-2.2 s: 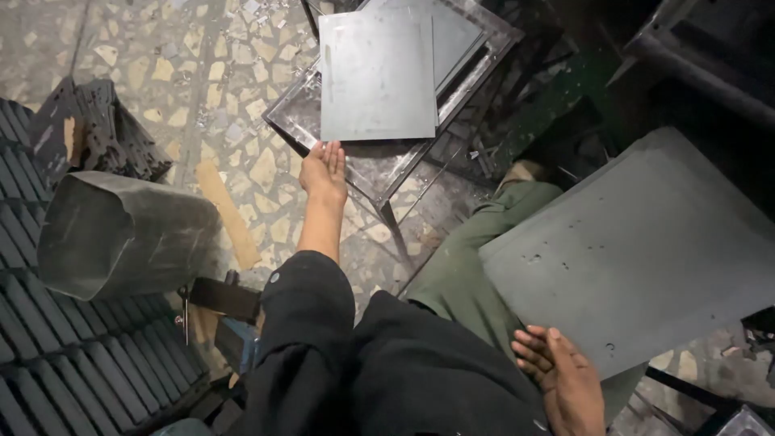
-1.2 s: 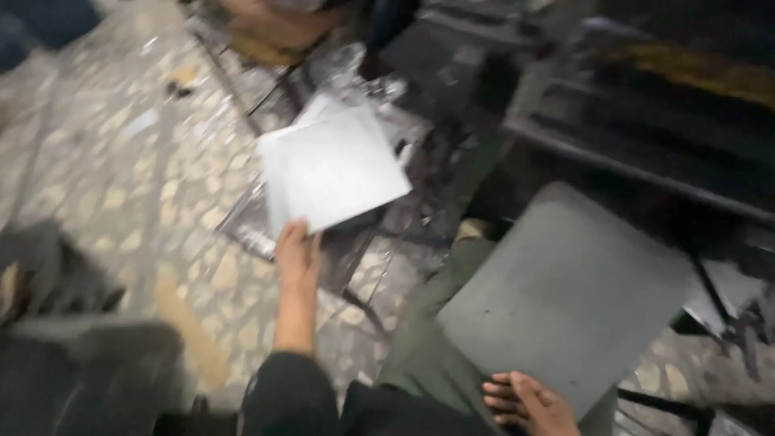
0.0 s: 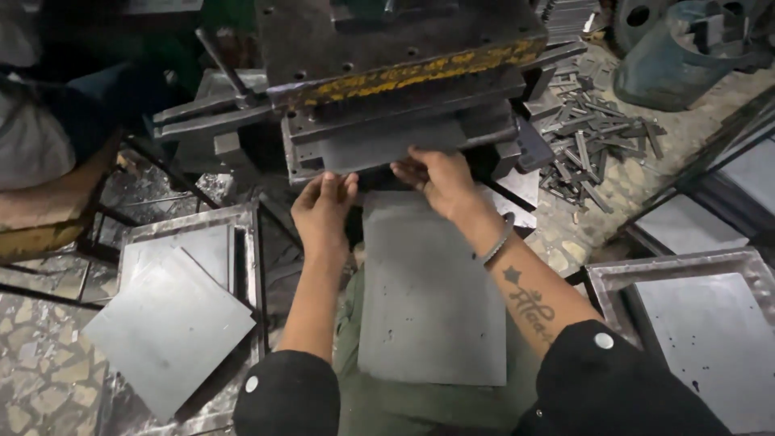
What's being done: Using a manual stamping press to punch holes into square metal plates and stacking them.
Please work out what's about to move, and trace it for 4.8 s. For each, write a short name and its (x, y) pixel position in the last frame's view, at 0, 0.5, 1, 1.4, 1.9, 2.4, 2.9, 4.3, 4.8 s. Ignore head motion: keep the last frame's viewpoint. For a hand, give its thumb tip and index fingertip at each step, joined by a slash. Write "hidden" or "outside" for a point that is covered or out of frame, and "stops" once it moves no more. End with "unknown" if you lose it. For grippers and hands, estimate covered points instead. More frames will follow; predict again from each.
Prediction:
square metal plate: (391, 136) (398, 143) (404, 141) (404, 146) (405, 145) (434, 272) (430, 318) stops
square metal plate: (170, 331) (170, 331) (170, 331) (170, 331) (170, 331) (170, 331) (163, 336) (261, 285) (382, 158)
left hand: (325, 176)/(331, 175) (335, 178)/(341, 178) (338, 177)/(345, 176) (337, 178)/(346, 177) (344, 185)/(351, 186) (372, 366)/(378, 361) (214, 328)/(184, 328) (232, 380)/(240, 378) (327, 199)/(336, 202)
right hand: (411, 146)/(411, 153) (414, 148)/(418, 151) (423, 147)/(429, 154) (421, 145)/(425, 152) (422, 153)/(424, 163) (472, 361)/(459, 366) (487, 345)/(473, 361) (438, 380)/(421, 369) (410, 178)/(413, 187)

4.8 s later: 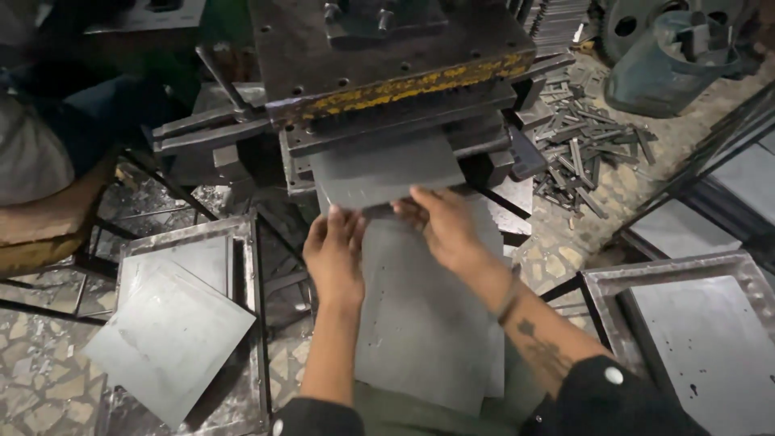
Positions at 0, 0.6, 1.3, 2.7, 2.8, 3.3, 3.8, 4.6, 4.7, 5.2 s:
square metal plate: (385, 167) (395, 154) (403, 160) outside outside (725, 333) (738, 346) (724, 345) (707, 342) (696, 349)
left hand: (332, 207)/(340, 210) (336, 191)/(346, 196) (344, 191)/(355, 195) (689, 358)/(676, 354) (661, 346)/(645, 338) (596, 304)/(594, 264) (596, 316)/(613, 283) (635, 353)/(611, 322) (657, 371)/(625, 347) (639, 376)/(624, 354)
right hand: (411, 186)/(415, 194) (415, 163)/(421, 168) (425, 164)/(428, 168) (774, 345)/(748, 332) (734, 349)/(751, 356) (670, 406)/(700, 420) (666, 414)/(697, 431) (741, 393)/outside (737, 388)/(744, 366) (719, 389)/(736, 358)

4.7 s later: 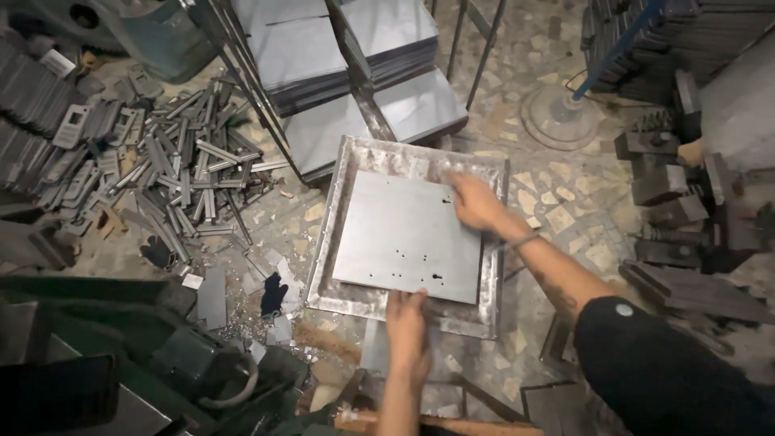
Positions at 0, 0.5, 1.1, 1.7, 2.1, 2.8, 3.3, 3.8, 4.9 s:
square metal plate: (409, 236) (416, 233) (412, 273) stops
left hand: (419, 296)/(396, 286) (420, 307)/(403, 288) outside outside outside outside outside outside outside
right hand: (461, 202)/(448, 181) (460, 205)/(443, 175) (330, 269)/(329, 257) outside outside outside outside outside outside

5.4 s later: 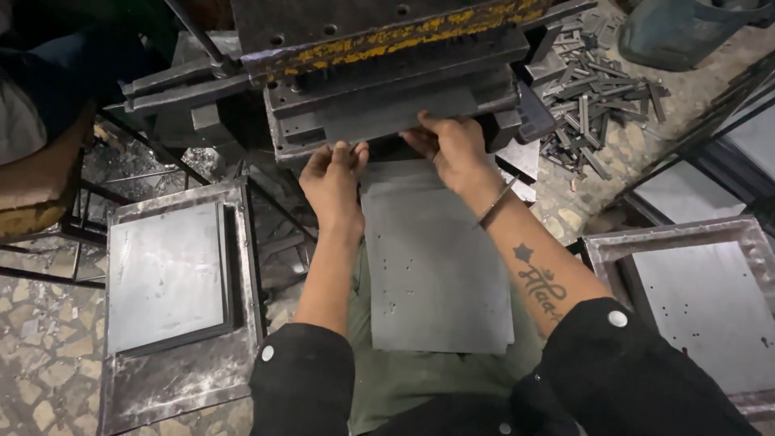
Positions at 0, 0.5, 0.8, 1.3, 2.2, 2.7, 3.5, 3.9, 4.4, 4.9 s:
square metal plate: (397, 111) (398, 116) (399, 119) (429, 215) (430, 273) stops
square metal plate: (166, 277) (166, 277) (166, 277) (153, 278) (129, 300) (347, 178) (387, 113) (394, 109) (391, 108) (395, 116)
left hand: (337, 146)/(342, 146) (338, 146)/(339, 145) (348, 165)/(359, 174) (113, 278)/(110, 290) (72, 410)/(87, 389) (317, 245)/(309, 231) (327, 145)/(333, 144) (335, 142)/(331, 148) (334, 142)/(351, 149) (340, 148)/(359, 160)
right hand: (421, 112)/(429, 118) (421, 112)/(427, 118) (424, 113)/(425, 119) (489, 290)/(476, 292) (441, 329)/(432, 345) (418, 236)/(406, 236) (413, 122)/(415, 124) (420, 119)/(423, 123) (421, 118)/(424, 125) (412, 115)/(417, 126)

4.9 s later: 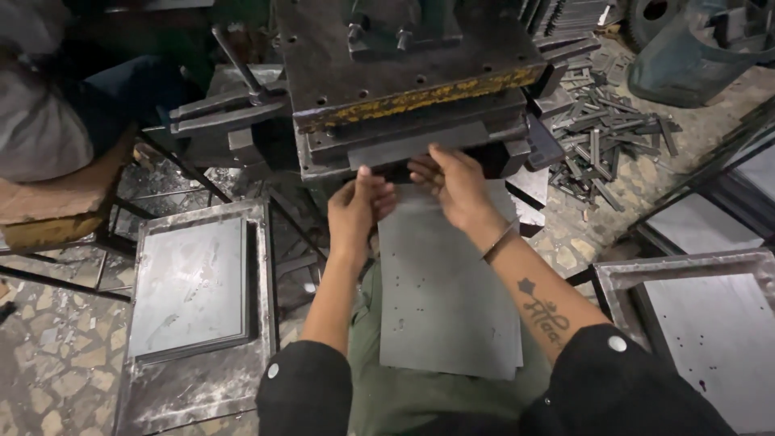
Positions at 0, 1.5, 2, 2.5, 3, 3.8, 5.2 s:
square metal plate: (417, 143) (436, 292) (436, 292) (436, 292) (436, 292) (436, 292) hidden
square metal plate: (190, 287) (181, 308) (404, 198) (399, 138) (405, 141) (417, 136) (457, 264)
square metal plate: hidden hidden (182, 289) (182, 289) (182, 289) (191, 279) (219, 318)
left hand: (363, 171)/(379, 182) (87, 402)/(115, 357) (352, 256)/(356, 240) (340, 170)/(354, 171) (349, 170)/(361, 173) (166, 265)/(148, 274) (254, 367)/(241, 337)
right hand: (431, 142)/(435, 152) (438, 363)/(427, 383) (437, 257)/(426, 266) (410, 145)/(414, 151) (421, 145)/(423, 152) (434, 147)/(431, 150) (488, 344)/(475, 348)

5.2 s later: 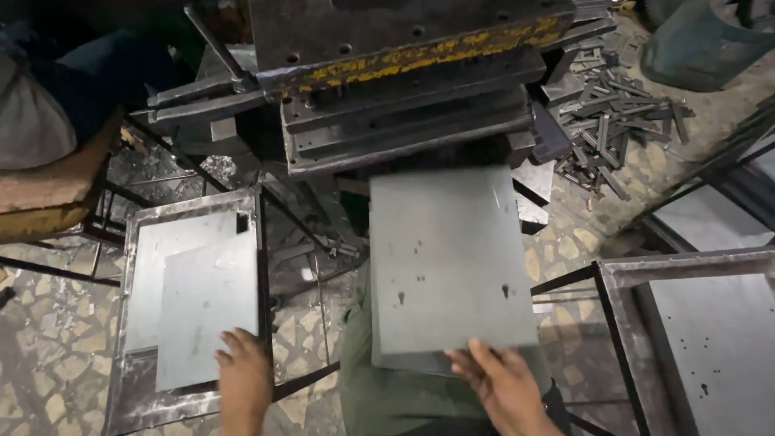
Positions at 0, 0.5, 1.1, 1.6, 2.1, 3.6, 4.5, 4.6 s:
square metal plate: (451, 260) (437, 294) (437, 294) (437, 294) (437, 294) hidden hidden hidden
square metal plate: (208, 312) (263, 278) (398, 143) (400, 136) (407, 138) (455, 262) (442, 279) (442, 279)
square metal plate: (157, 260) (157, 260) (157, 260) (157, 260) (157, 260) (181, 284) (151, 279) (123, 275)
left hand: (246, 360)/(232, 330) (220, 365)/(228, 330) (328, 191)/(345, 188) (330, 169)/(346, 171) (337, 171)/(355, 175) (215, 277)/(223, 275) (168, 309)/(167, 296) (87, 315)/(87, 317)
right hand: (481, 342)/(468, 346) (439, 359)/(422, 349) (425, 158)/(423, 163) (418, 138)/(422, 141) (428, 143)/(434, 144) (495, 344)/(488, 348) (471, 348)/(460, 364) (469, 346)/(458, 363)

